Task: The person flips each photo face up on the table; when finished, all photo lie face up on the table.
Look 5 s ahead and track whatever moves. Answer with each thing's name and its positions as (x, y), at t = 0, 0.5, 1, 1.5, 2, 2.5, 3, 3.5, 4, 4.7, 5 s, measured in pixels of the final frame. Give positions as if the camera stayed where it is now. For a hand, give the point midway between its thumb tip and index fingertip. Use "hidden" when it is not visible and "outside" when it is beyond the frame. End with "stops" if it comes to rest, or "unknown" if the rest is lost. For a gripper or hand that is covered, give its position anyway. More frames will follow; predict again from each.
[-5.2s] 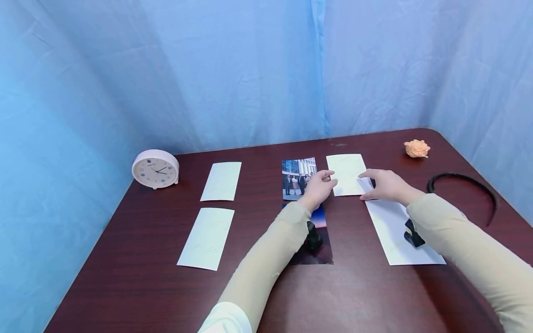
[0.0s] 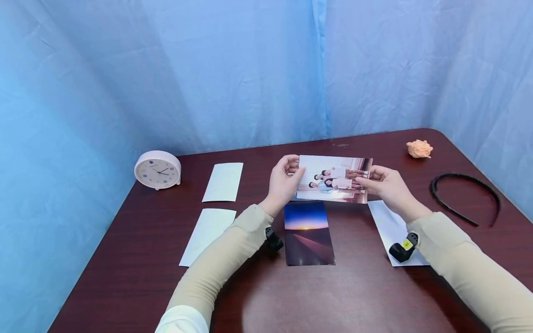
family portrait photo: (333, 179) (336, 174) (346, 157) (340, 154) (333, 153) (326, 155) (326, 158) (318, 165) (319, 173) (323, 178) (329, 175)
left hand: (307, 163) (304, 160) (301, 158) (313, 165) (319, 166) (315, 166) (314, 167) (303, 169) (303, 171) (307, 174) (312, 178)
right hand: (360, 179) (366, 177) (370, 166) (362, 166) (353, 167) (345, 170) (351, 168) (363, 166) (351, 175) (344, 184) (349, 179)

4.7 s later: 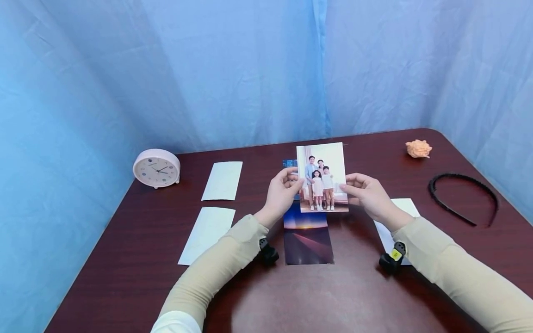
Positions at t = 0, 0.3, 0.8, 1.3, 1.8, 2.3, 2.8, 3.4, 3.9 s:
family portrait photo: (322, 178) (328, 174) (340, 167) (344, 166) (346, 166) (347, 167) (350, 172) stops
left hand: (306, 174) (311, 178) (324, 184) (330, 178) (337, 181) (338, 182) (340, 186) (336, 187) (334, 182)
right hand: (343, 183) (348, 179) (359, 172) (364, 173) (368, 169) (368, 171) (371, 175) stops

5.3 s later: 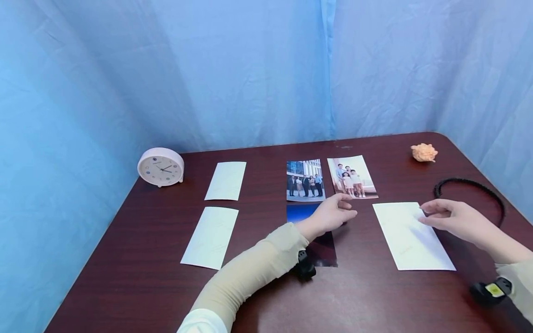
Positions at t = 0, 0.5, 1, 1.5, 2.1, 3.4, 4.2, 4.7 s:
pink sky photo with silhouettes: (411, 235) (411, 234) (403, 235) (401, 236) (392, 235) (387, 201) (379, 220) (361, 226)
left hand: (358, 205) (370, 215) (377, 222) (377, 235) (376, 238) (364, 209) (350, 187) (343, 194)
right hand: (420, 213) (428, 222) (421, 226) (419, 226) (412, 228) unknown

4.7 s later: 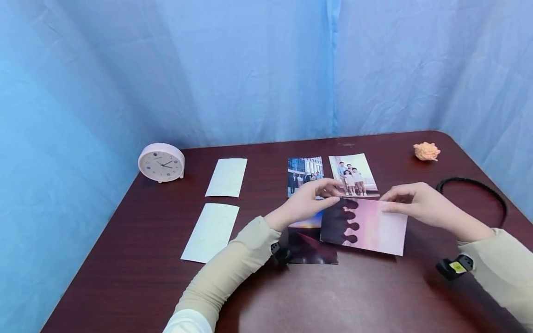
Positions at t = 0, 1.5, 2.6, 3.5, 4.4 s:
pink sky photo with silhouettes: (364, 225) (342, 189) (355, 197) (370, 220) (373, 234)
left hand: (345, 192) (323, 194) (332, 201) (350, 219) (356, 242)
right hand: (383, 206) (385, 180) (374, 196) (386, 210) (389, 229)

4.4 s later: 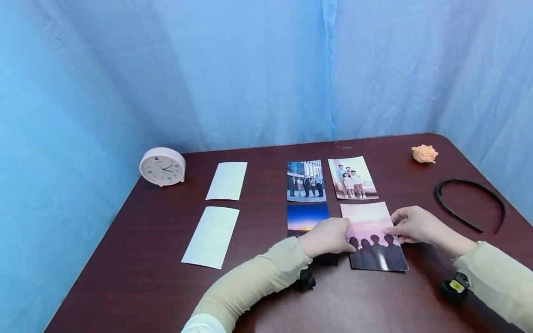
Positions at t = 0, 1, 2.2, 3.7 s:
left hand: (355, 243) (357, 228) (306, 209) (210, 242)
right hand: (388, 230) (389, 229) (333, 215) (245, 231)

